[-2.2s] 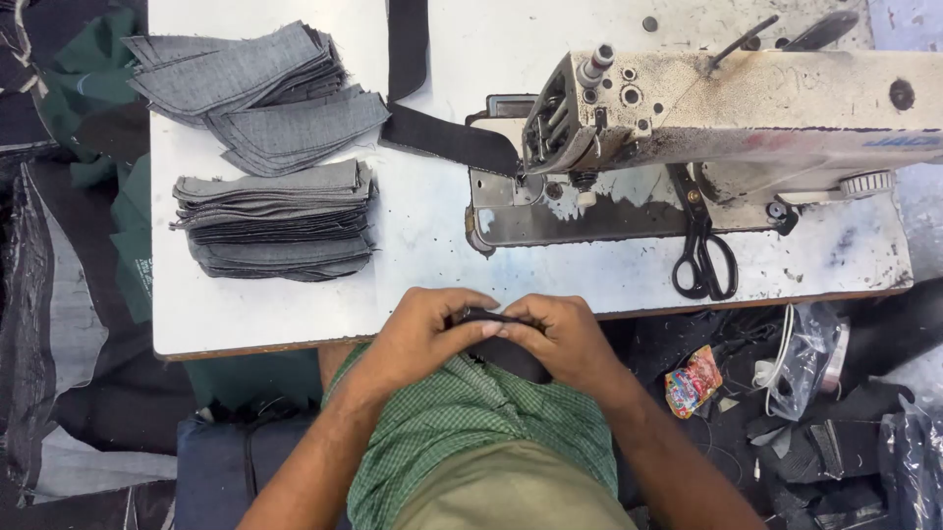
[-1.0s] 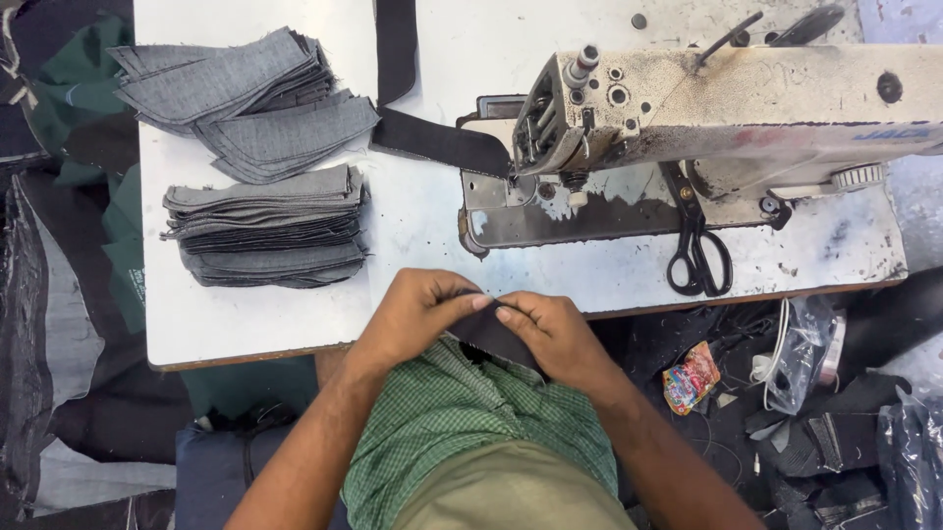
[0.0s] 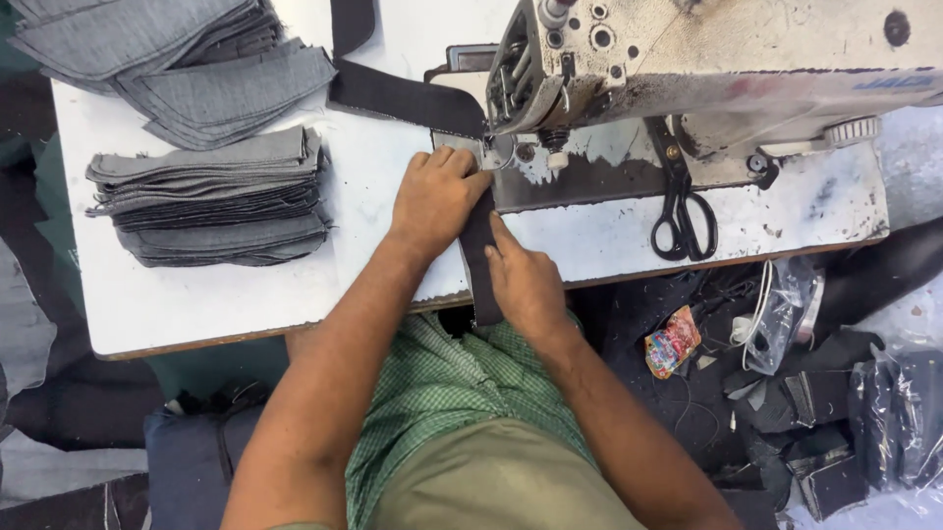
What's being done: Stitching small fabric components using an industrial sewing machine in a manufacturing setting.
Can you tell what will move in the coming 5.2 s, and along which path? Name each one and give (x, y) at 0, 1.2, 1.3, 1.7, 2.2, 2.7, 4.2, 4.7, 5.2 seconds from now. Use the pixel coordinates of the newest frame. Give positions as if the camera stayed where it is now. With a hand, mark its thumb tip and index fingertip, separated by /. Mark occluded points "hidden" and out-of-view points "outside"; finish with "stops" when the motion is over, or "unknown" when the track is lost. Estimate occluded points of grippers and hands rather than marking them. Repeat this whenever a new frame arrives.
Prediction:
dark curved denim piece: (480, 250) (488, 228) (488, 229) (486, 225) (485, 198) (482, 204) (472, 204) (477, 207) (474, 189)
left hand: (477, 191)/(487, 180) (479, 202)/(489, 170) (481, 204)/(490, 170) (482, 200)/(493, 165) (503, 319)/(506, 253) (470, 283)/(474, 270) (472, 282)/(468, 283) (472, 303)/(478, 289) (487, 260)/(493, 222)
right hand: (487, 252)/(494, 215) (513, 190)/(498, 161) (512, 191)/(497, 162) (512, 192)/(503, 161) (522, 207)/(517, 174) (508, 186)/(491, 169) (499, 258)/(487, 248) (509, 285)/(495, 270) (509, 306)/(496, 275)

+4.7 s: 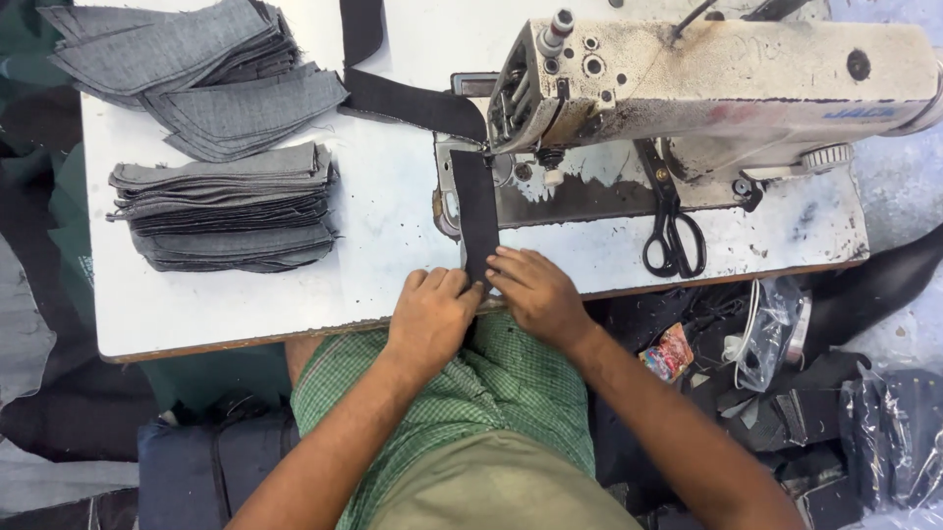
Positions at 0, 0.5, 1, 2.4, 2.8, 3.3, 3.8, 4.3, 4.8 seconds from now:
dark curved denim piece: (477, 213) (475, 198) (473, 197) (471, 145) (469, 119) (458, 118) (438, 129) (425, 128) (449, 131)
dark curved denim piece: (414, 106) (414, 106) (414, 106) (414, 106) (414, 106) (414, 106) (414, 106) (414, 106) (375, 80)
left hand: (471, 304)/(477, 292) (486, 265)/(492, 229) (481, 266)/(488, 221) (461, 228)/(479, 221) (456, 217)/(475, 196) (465, 214)/(471, 175) (478, 214)/(473, 171) (470, 198)/(466, 162) (437, 78)/(361, 67)
right hand: (507, 289)/(493, 274) (506, 311)/(494, 281) (513, 315)/(496, 283) (499, 253)/(487, 223) (497, 231)/(483, 199) (501, 203)/(486, 178) (501, 208)/(487, 176) (493, 213)/(490, 182) (487, 236)/(498, 206)

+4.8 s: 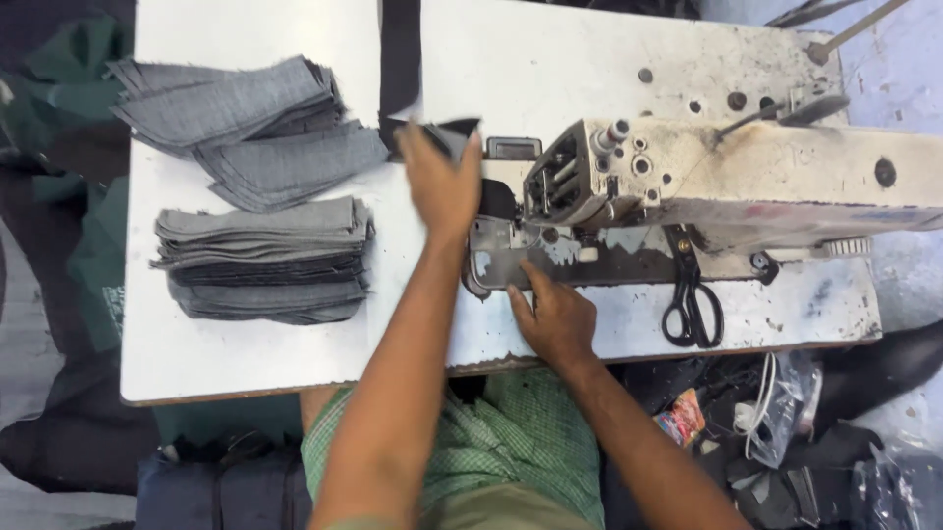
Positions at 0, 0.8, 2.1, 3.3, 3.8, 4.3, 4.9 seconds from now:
dark curved denim piece: (483, 188) (460, 189) stops
dark curved denim piece: (420, 138) (454, 111) stops
dark curved denim piece: hidden hidden (313, 154) (494, 324) (493, 358) (508, 351) (490, 378)
left hand: (477, 138)/(405, 121) (310, 216)/(304, 214) (304, 173)/(309, 141) (489, 354)/(492, 324) (490, 353)/(483, 315) (478, 341)/(490, 303) (441, 344)/(450, 307)
right hand: (511, 291)/(524, 262) (512, 288)/(524, 262) (512, 290)/(525, 265) (503, 352)/(502, 320) (501, 344)/(493, 333) (534, 316)/(532, 309) (491, 350)/(493, 327)

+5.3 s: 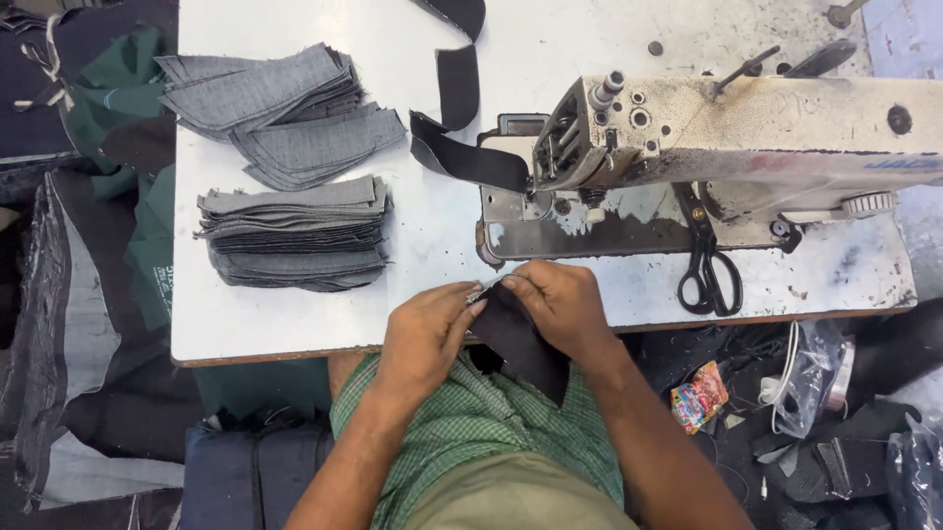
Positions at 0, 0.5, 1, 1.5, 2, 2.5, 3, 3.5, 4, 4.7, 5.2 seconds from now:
dark curved denim piece: (519, 336) (492, 340) (491, 349) (501, 335) (505, 330) (503, 314) (483, 302) (485, 324) (495, 334) (503, 326) (509, 281)
left hand: (476, 307)/(476, 289) (456, 277)/(475, 285) (450, 278)/(466, 285) (492, 311)/(496, 318) (489, 278)/(484, 273) (511, 404)/(507, 392) (469, 292)/(460, 265) (464, 302)/(474, 280) (490, 313)/(484, 309) (493, 290)/(494, 294) (512, 221)/(508, 219)
right hand: (507, 282)/(517, 281) (502, 289)/(509, 312) (511, 326)/(494, 331) (514, 313)/(514, 303) (511, 316)/(509, 309) (528, 307)/(513, 297) (519, 312)/(510, 284) (501, 329)/(504, 312) (506, 320)/(501, 308) (514, 307)/(507, 312) (516, 279)/(518, 253)

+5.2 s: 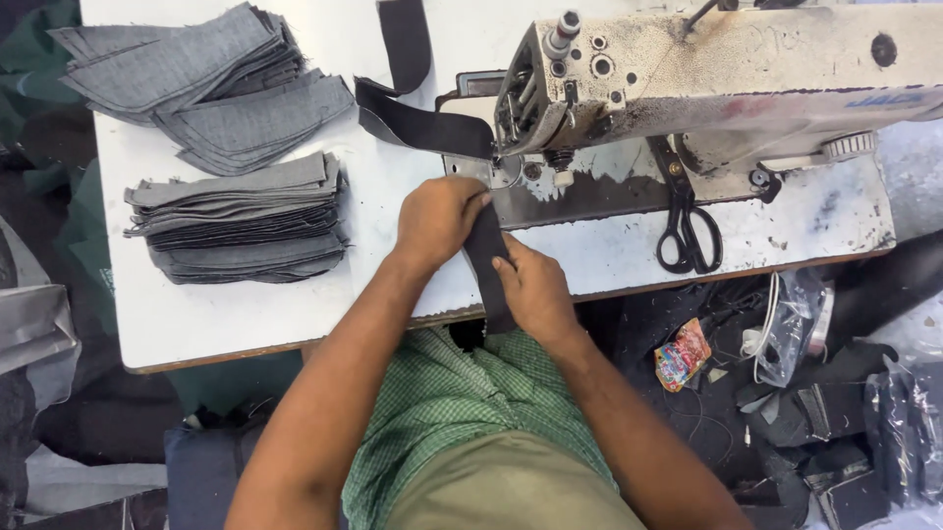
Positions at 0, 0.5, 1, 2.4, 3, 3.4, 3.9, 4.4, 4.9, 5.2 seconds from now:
dark curved denim piece: (488, 262) (493, 262) (494, 234) (479, 211) (473, 217) (470, 218) (474, 218) (484, 201) (481, 162) (476, 131)
left hand: (487, 197)/(482, 195) (492, 210)/(493, 203) (487, 234)/(498, 189) (492, 277)/(484, 266) (470, 278)/(475, 270) (471, 283)/(477, 273) (470, 301)/(479, 288) (491, 284)/(496, 253) (474, 249)/(486, 227) (465, 224)/(483, 208)
right hand: (495, 260)/(496, 231) (493, 263)/(500, 220) (492, 253)/(507, 208) (506, 219)/(497, 187) (507, 218)/(493, 206) (509, 236)/(496, 229) (510, 283)/(498, 265) (519, 307)/(507, 281) (515, 270)/(499, 248) (508, 247)/(495, 219)

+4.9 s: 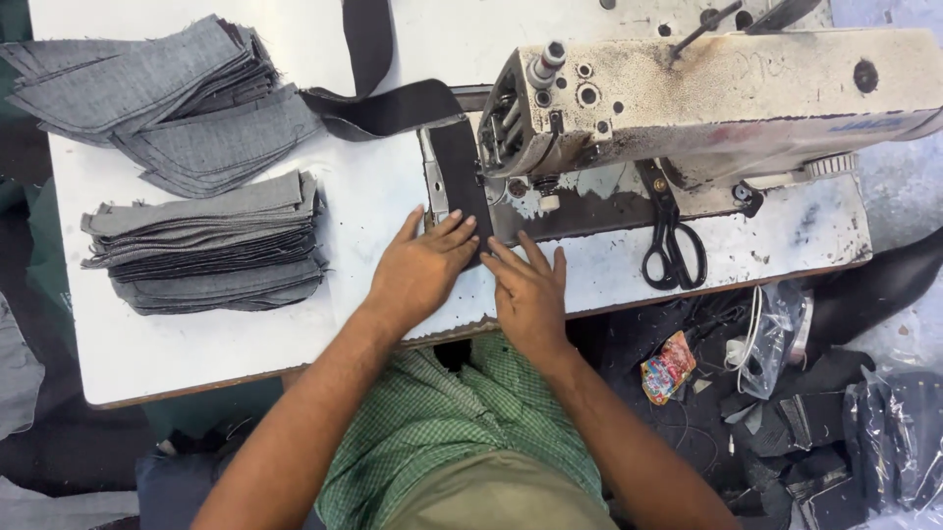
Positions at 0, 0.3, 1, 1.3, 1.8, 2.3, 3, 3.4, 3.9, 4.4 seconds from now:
dark curved denim piece: (463, 180) (456, 149) (417, 133) (401, 148) (418, 163) stops
grey curved denim piece: (225, 140) (225, 140) (225, 140) (225, 140) (225, 140) (309, 132) (313, 139) (282, 122) (305, 64) (496, 336)
left hand: (458, 261)/(471, 239) (449, 236)/(466, 220) (462, 220)/(467, 187) (473, 218)/(470, 186) (474, 226)/(467, 184) (309, 151)/(309, 147) (291, 149)/(291, 158) (265, 131)/(261, 128) (306, 127)/(298, 112) (435, 376)/(457, 319)
right hand: (501, 282)/(484, 259) (494, 258)/(480, 230) (495, 223)/(481, 191) (495, 221)/(484, 191) (499, 231)/(496, 202) (531, 214)/(532, 192) (509, 253)/(514, 221) (498, 239)/(501, 206) (498, 244)/(505, 215) (514, 289)/(503, 251)

